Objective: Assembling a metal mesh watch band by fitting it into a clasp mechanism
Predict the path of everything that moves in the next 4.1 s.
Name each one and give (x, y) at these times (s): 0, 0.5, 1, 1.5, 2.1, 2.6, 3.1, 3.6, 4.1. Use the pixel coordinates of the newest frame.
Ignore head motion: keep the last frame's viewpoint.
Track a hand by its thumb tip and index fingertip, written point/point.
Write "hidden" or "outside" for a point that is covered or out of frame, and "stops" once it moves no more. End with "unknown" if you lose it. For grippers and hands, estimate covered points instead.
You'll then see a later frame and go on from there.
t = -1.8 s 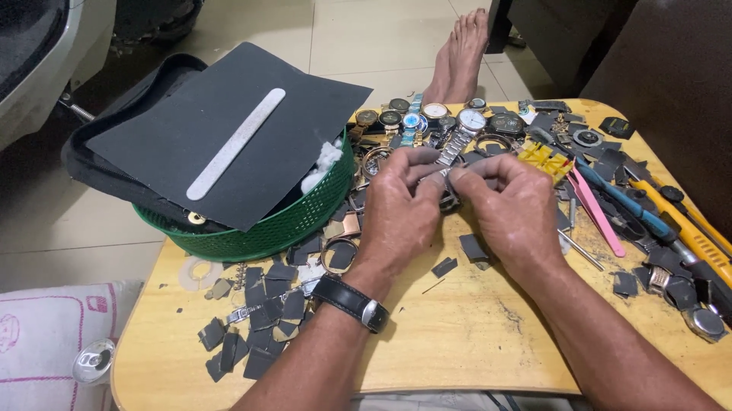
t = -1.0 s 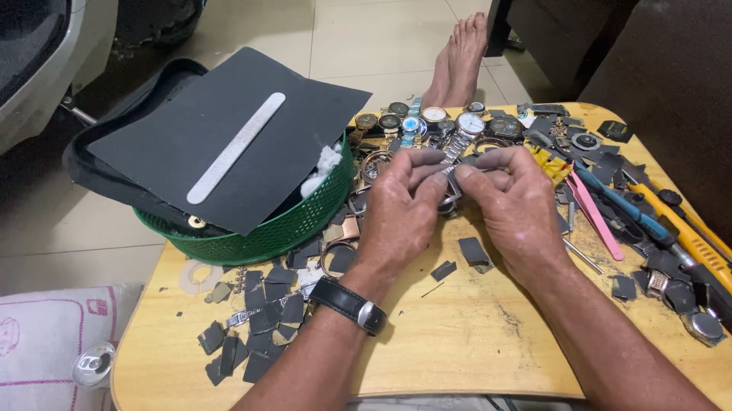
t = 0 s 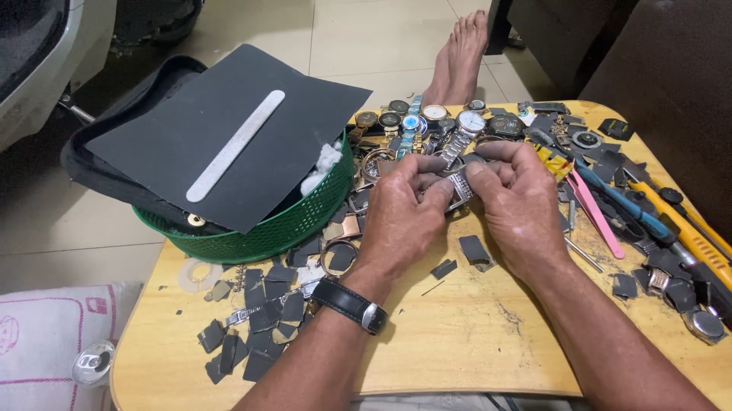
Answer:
left hand: (446, 187)/(445, 167) (450, 188)/(450, 168) (442, 184)/(452, 173) (444, 188)/(455, 179) (451, 190)/(463, 182) (449, 191)/(461, 184) (452, 193)/(453, 182) stops

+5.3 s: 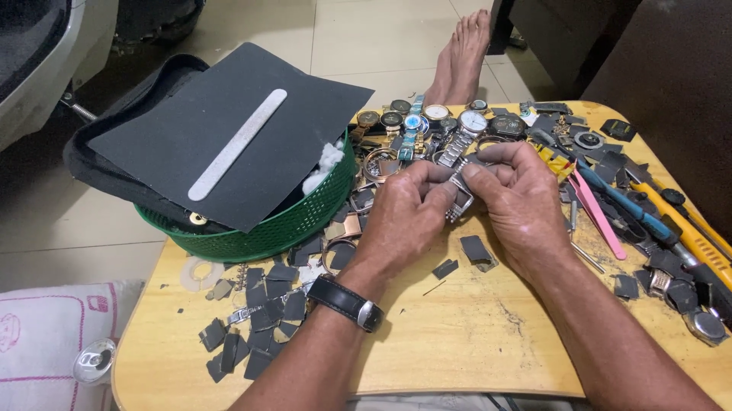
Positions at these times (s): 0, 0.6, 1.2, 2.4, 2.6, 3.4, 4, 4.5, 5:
left hand: (451, 191)/(457, 182) (446, 184)/(450, 178) (449, 192)/(455, 185) (438, 185)/(446, 177) (440, 185)/(443, 176) (453, 191)/(460, 188) (456, 203)/(442, 164) (447, 184)/(448, 180) (456, 192)/(456, 190)

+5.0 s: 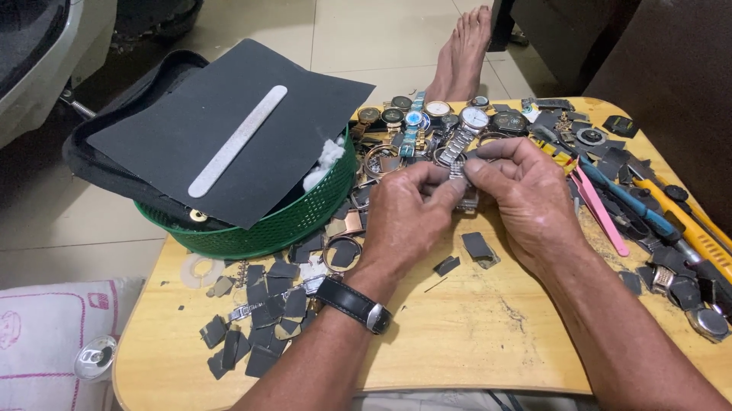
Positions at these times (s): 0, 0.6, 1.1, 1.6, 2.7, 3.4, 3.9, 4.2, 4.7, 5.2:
silver metal watch band with rectangular frame: (462, 185) (449, 170) (454, 173) (467, 187) (461, 186) (457, 178) (464, 179) (466, 183) (470, 185) (461, 175)
left hand: (458, 189)/(457, 187) (446, 177)/(435, 172) (448, 181)/(445, 160) (452, 155)/(436, 142) (445, 178)/(455, 176) (445, 187)/(449, 166) (447, 190)/(455, 173) (442, 191)/(459, 175) (441, 192)/(460, 179) (438, 184)/(452, 168)
right hand: (468, 161)/(481, 147) (465, 173)/(477, 153) (470, 170)/(476, 153) (473, 167)/(471, 157) (475, 166)/(482, 148) (477, 163)/(486, 150) (483, 156)/(489, 148) (482, 158)/(491, 150) (489, 156)/(495, 146) (462, 170)/(486, 146)

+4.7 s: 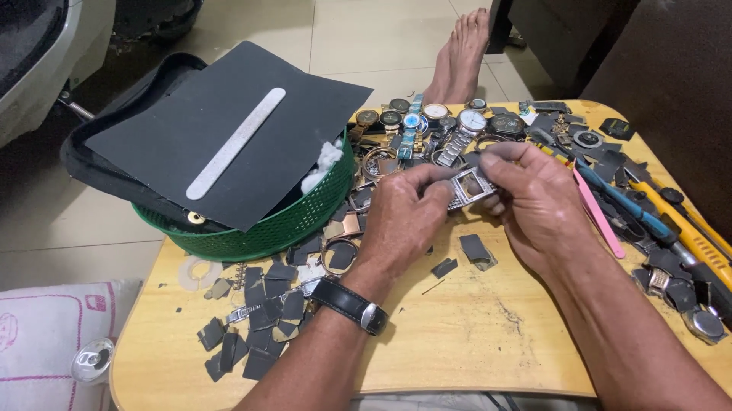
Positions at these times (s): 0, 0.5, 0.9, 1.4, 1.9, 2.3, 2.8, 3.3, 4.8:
left hand: (440, 194)/(458, 181) (437, 185)/(451, 169) (437, 182)/(437, 140) (444, 188)/(447, 148) (440, 183)/(446, 156) (442, 181)/(452, 160) (451, 198)/(462, 179) (451, 196)/(463, 182) (442, 188)/(450, 172)
right hand: (488, 158)/(494, 148) (461, 171)/(484, 147) (454, 164)/(475, 151) (487, 153)/(489, 151) (495, 164)/(498, 146) (478, 171)/(488, 146) (489, 165)/(497, 148) (491, 160)/(500, 153) (469, 171)/(480, 153)

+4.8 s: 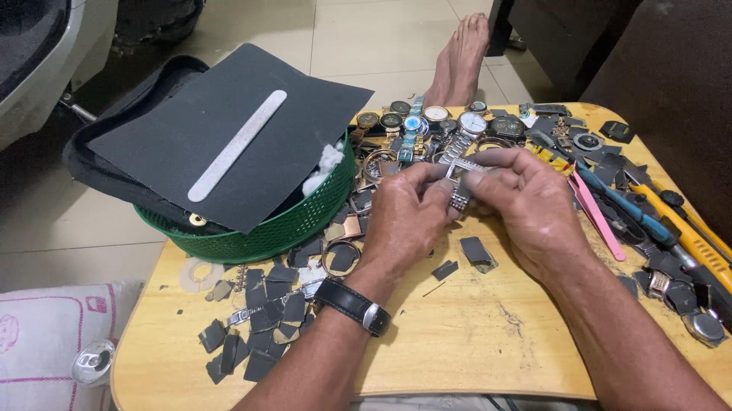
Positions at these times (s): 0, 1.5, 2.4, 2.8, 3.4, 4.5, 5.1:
silver metal watch band with rectangular frame: (460, 182) (461, 181) (471, 195) (476, 196) (464, 186) (462, 185) (469, 179)
left hand: (442, 189)/(449, 174) (441, 181)/(453, 175) (447, 189)/(444, 152) (447, 195)/(444, 154) (437, 188)/(433, 155) (445, 185)/(454, 170) (458, 190)/(464, 206)
right hand: (469, 173)/(479, 154) (476, 185)/(474, 154) (466, 181)/(466, 173) (476, 166)/(473, 157) (490, 172)/(480, 156) (488, 169)/(479, 157) (487, 166)/(483, 164)

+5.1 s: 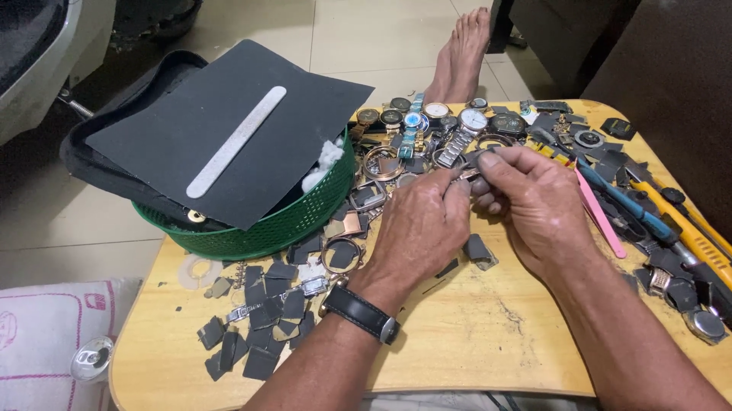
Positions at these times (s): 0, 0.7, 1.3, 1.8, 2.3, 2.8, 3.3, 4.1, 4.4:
left hand: (458, 186)/(463, 203) (447, 190)/(462, 196) (451, 191)/(468, 173) stops
right hand: (487, 162)/(483, 161) (486, 170)/(489, 153) (486, 159)/(492, 154) (477, 169)/(483, 161) (474, 168)/(479, 160) (485, 169)/(491, 163) (471, 171)/(478, 165) (469, 174)/(473, 167) (467, 176)/(472, 169)

